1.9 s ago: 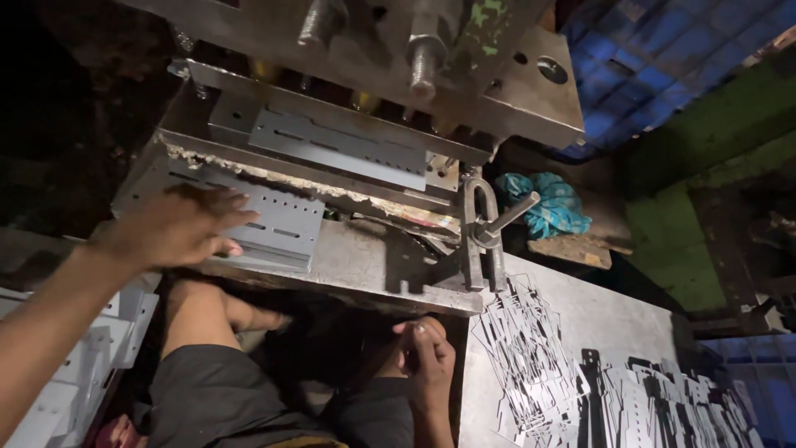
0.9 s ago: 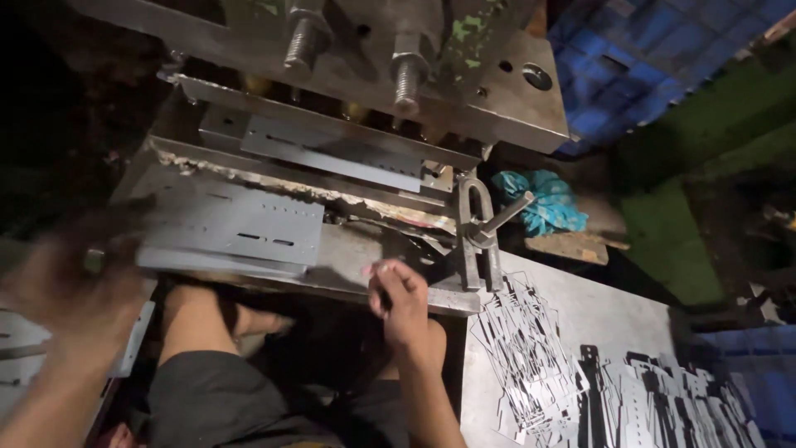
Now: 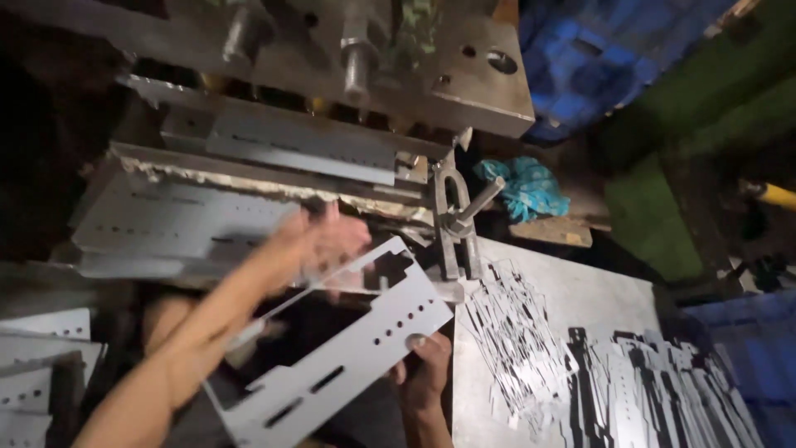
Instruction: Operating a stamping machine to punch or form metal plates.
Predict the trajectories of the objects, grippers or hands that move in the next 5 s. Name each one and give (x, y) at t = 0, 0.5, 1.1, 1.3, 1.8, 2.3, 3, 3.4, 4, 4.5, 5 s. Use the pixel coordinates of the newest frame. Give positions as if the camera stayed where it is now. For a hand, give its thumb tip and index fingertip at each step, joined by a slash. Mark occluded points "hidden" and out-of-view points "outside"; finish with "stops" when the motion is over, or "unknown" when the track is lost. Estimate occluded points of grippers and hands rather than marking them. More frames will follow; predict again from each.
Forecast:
grey perforated metal plate: (330, 361) (340, 333) (160, 242) (218, 175) (306, 151) (283, 145) (309, 300) (535, 349) hidden hidden hidden
grey perforated metal plate: (302, 146) (302, 146) (302, 146) (306, 236) (329, 343) (326, 341) (295, 144) (297, 156) (297, 156) (337, 298) (552, 340)
grey perforated metal plate: (187, 221) (187, 221) (187, 221) (187, 221) (187, 221) (187, 221) (187, 221) (187, 221) (113, 230) (289, 142) (286, 147)
left hand: (338, 222)/(360, 246) (282, 333)/(314, 301) (125, 285)/(128, 247) (186, 222)/(187, 188) (283, 143)/(306, 163) (296, 288)/(332, 285) (281, 158)/(295, 167) (226, 258)/(238, 222) (121, 277)/(104, 260) (273, 160)/(283, 166) (232, 259)/(239, 220)
right hand: (422, 337)/(399, 335) (403, 282)/(382, 294) (336, 172)/(322, 180) (371, 253)/(363, 266) (403, 343)/(393, 343) (390, 314)/(373, 311) (408, 313)/(405, 316) (583, 406)/(546, 400) (359, 246)/(346, 243) (421, 330)/(393, 335) (579, 391)/(547, 380)

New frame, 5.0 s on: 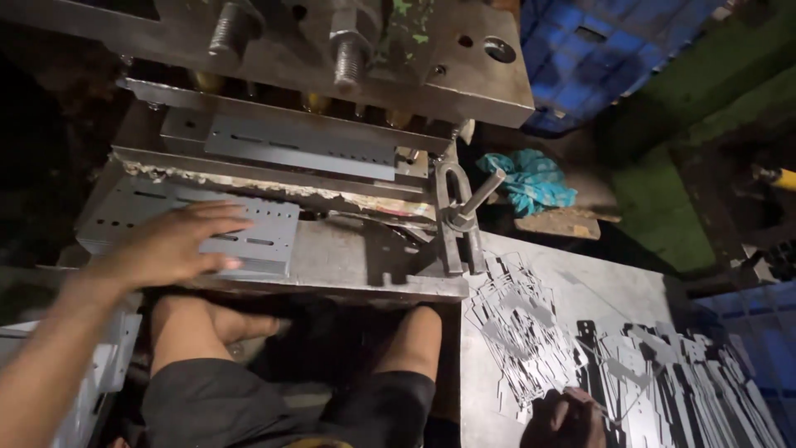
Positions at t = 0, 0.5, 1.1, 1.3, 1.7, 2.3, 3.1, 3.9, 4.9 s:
grey perforated metal plate: (301, 144) (301, 144) (301, 144) (301, 144) (298, 159) (340, 357) (204, 203) (294, 153) (357, 351)
grey perforated metal plate: (193, 221) (193, 221) (184, 226) (170, 217) (199, 242) (292, 149) (312, 191) (320, 335) (298, 153)
left hand: (244, 262)/(252, 223) (213, 281)/(221, 232) (209, 245)/(227, 217) (199, 234)/(224, 201) (194, 281)/(195, 271) (337, 271)/(362, 272) (165, 222)/(181, 198) (275, 298)/(308, 279) (283, 158)/(299, 183)
right hand: (594, 401)/(561, 389) (443, 347)/(433, 336) (379, 330)/(365, 325) (377, 328)/(363, 325) (366, 189)/(350, 207) (424, 325)/(403, 322) (376, 205)/(360, 226) (358, 263)/(355, 282) (465, 365)/(434, 379)

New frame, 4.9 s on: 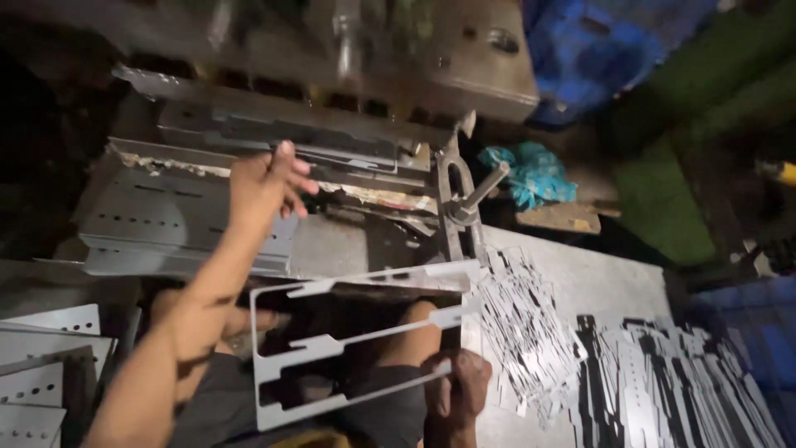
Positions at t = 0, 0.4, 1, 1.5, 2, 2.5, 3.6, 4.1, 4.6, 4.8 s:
grey perforated metal plate: (363, 342) (483, 340) hidden hidden hidden hidden hidden hidden hidden hidden
grey perforated metal plate: (305, 141) (305, 141) (305, 141) (313, 224) (547, 341) hidden hidden hidden hidden hidden
grey perforated metal plate: (189, 214) (189, 214) (174, 191) (257, 173) (301, 142) (301, 142) (323, 352) (324, 321) (195, 208) (302, 138)
grey perforated metal plate: hidden hidden (183, 222) (183, 222) (183, 222) (180, 188) (301, 142) (301, 142) (294, 186) (307, 285)
left hand: (288, 147)/(305, 174) (256, 257)/(268, 232) (185, 213)/(184, 195) (257, 206)/(269, 218) (284, 238)/(297, 210) (211, 211)/(206, 184) (344, 229)/(359, 248) (254, 312)/(287, 277) (179, 236)/(186, 198) (277, 155)/(289, 153)
right hand: (471, 358)/(440, 371) (547, 403)/(520, 394) (412, 329)/(399, 324) (404, 252)/(402, 255) (581, 429)/(563, 437) (449, 343)/(434, 339) (424, 328)/(407, 342) (348, 237)/(335, 245) (373, 206)/(356, 224) (407, 301)/(389, 328)

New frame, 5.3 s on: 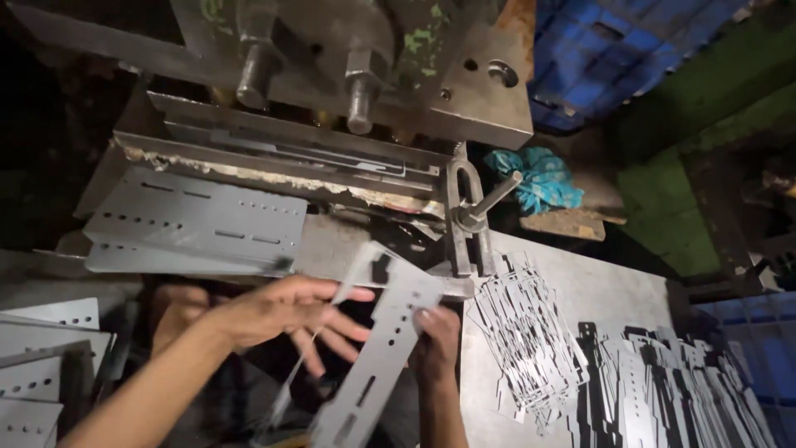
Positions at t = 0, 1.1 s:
grey perforated metal plate: (311, 152) (502, 362)
grey perforated metal plate: (361, 355) (308, 148)
left hand: (329, 309)/(366, 300) (290, 229)/(299, 207)
right hand: (423, 313)/(409, 321) (583, 447)/(560, 436)

